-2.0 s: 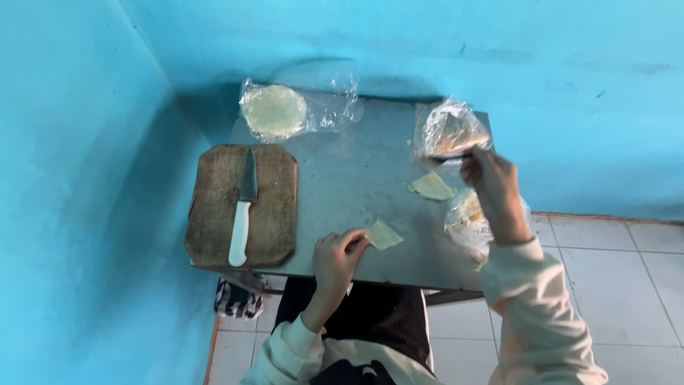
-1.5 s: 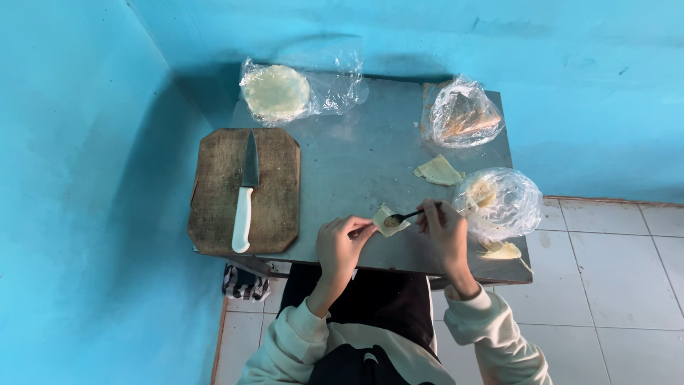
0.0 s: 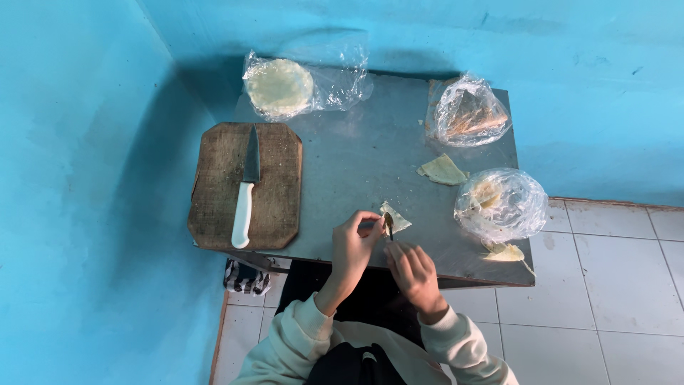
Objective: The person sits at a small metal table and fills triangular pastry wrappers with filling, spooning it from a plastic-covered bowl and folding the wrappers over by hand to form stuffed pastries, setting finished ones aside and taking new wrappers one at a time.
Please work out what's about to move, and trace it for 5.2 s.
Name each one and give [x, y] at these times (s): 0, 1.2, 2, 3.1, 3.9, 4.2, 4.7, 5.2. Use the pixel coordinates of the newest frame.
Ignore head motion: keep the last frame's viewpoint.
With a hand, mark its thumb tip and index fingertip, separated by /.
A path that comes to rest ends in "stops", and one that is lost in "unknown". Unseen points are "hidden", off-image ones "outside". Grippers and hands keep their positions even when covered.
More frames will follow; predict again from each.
small black spoon: [390, 229] [401, 227] [401, 225] [474, 147] [462, 131] stops
left hand: [383, 218]/[378, 218] [383, 225]/[379, 218] [385, 224]/[384, 216] [388, 228]/[387, 217] [387, 230]/[384, 222] [385, 226]/[382, 222] [388, 226]/[384, 220] [376, 234]/[386, 222]
right hand: [390, 251]/[392, 243] [405, 247]/[408, 243] [407, 244]/[409, 239] [483, 162]/[484, 155] [421, 206]/[429, 199] [408, 225]/[416, 222] [394, 221]/[403, 206] [402, 224]/[402, 209]

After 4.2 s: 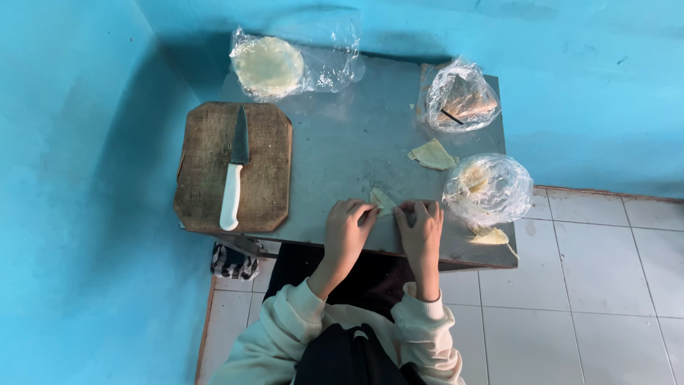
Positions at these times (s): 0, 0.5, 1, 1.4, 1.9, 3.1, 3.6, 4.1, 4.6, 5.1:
right hand: [396, 210]/[405, 207] [383, 206]/[393, 192] [391, 209]/[391, 194] [392, 219]/[387, 201] [381, 219]/[384, 200] [388, 210]/[388, 202] [384, 212]/[385, 201] [383, 206]/[385, 197] [386, 209]/[384, 198] [391, 203]/[393, 195]

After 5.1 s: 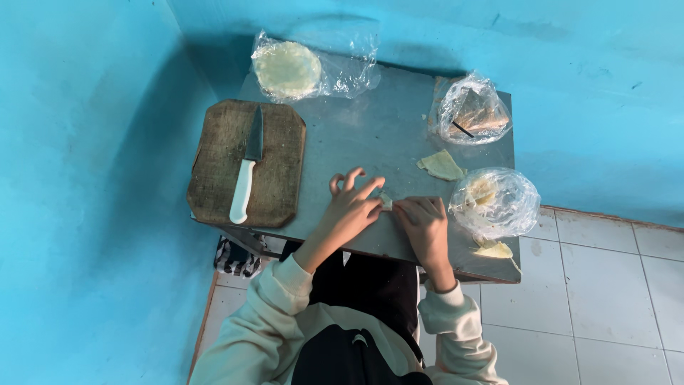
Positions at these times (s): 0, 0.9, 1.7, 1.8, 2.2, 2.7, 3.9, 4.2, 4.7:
left hand: [379, 213]/[374, 208] [381, 213]/[379, 205] [384, 206]/[379, 202] [380, 204]/[377, 202] [382, 207]/[381, 195] [380, 204]/[377, 203] [381, 203]/[378, 198] stops
right hand: [397, 210]/[399, 203] [392, 210]/[391, 201] [395, 210]/[395, 202] [392, 212]/[390, 201] [392, 207]/[387, 198] [399, 189]/[396, 182] [392, 204]/[390, 194] stops

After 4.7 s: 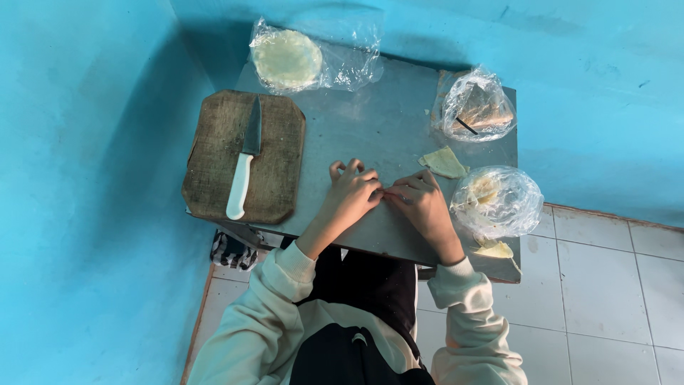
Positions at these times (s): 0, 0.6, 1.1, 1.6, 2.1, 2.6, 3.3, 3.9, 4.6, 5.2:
triangular pastry wrapper: [383, 191] [386, 190] [382, 186] [380, 184] [381, 180] [508, 264] hidden hidden hidden hidden
left hand: [380, 195]/[376, 191] [382, 192]/[377, 189] [378, 185]/[375, 184] [372, 187]/[370, 181] [374, 184]/[370, 178] [390, 197]/[396, 182] [393, 218]/[404, 206] [394, 223]/[402, 211] stops
right hand: [390, 198]/[389, 188] [394, 192]/[394, 182] [390, 192]/[389, 182] [389, 189]/[384, 178] [393, 188]/[388, 168] [506, 261]/[509, 256] [390, 274]/[384, 271] [395, 269]/[392, 265] [396, 274]/[394, 269] [405, 278]/[406, 272]

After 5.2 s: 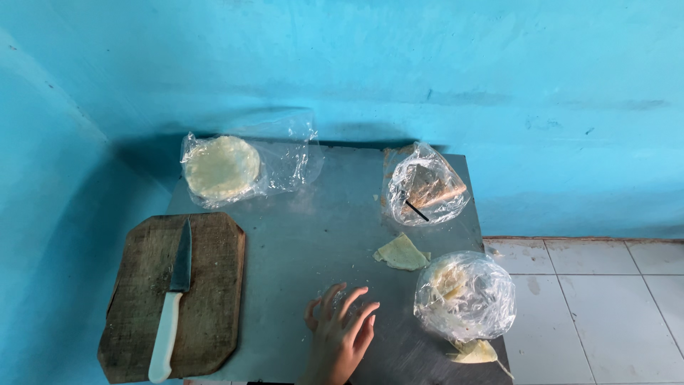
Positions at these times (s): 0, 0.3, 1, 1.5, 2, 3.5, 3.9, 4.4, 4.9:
triangular pastry wrapper: [402, 253] [402, 253] [402, 253] [395, 246] [398, 242] [381, 276] [365, 297] [347, 315] [352, 313]
left hand: [370, 318]/[373, 305] [370, 319]/[372, 304] [354, 279]/[354, 268] [368, 255]/[373, 252] [369, 254]/[377, 255] [376, 248]/[392, 253] [376, 306]/[373, 297] [339, 311]/[334, 293] [340, 323]/[332, 304]
right hand: [403, 356]/[403, 347] [402, 357]/[403, 346] outside [392, 246]/[397, 240] [400, 241]/[402, 238] [394, 280]/[395, 273] [386, 288]/[389, 278] [369, 311]/[373, 301] [453, 306]/[465, 291]

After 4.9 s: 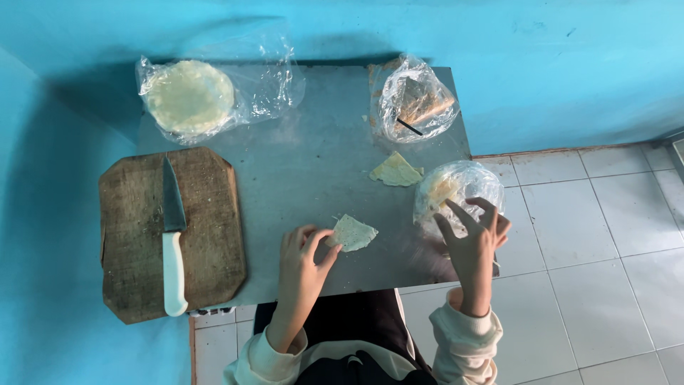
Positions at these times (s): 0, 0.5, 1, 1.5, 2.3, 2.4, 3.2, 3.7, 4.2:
left hand: [339, 246]/[329, 231] [338, 247]/[332, 237] [334, 243]/[330, 232] [335, 243]/[330, 235] [337, 245]/[333, 237] [337, 245]/[334, 237] [336, 242]/[332, 229] [334, 238]/[321, 218] [336, 235]/[322, 218]
right hand: [440, 219]/[450, 204] [435, 215]/[442, 206] [435, 210]/[438, 207] [437, 216]/[446, 209] [378, 239]/[348, 224] [379, 243]/[349, 224] [396, 229]/[397, 214] [437, 211]/[441, 206] [438, 207]/[444, 204]

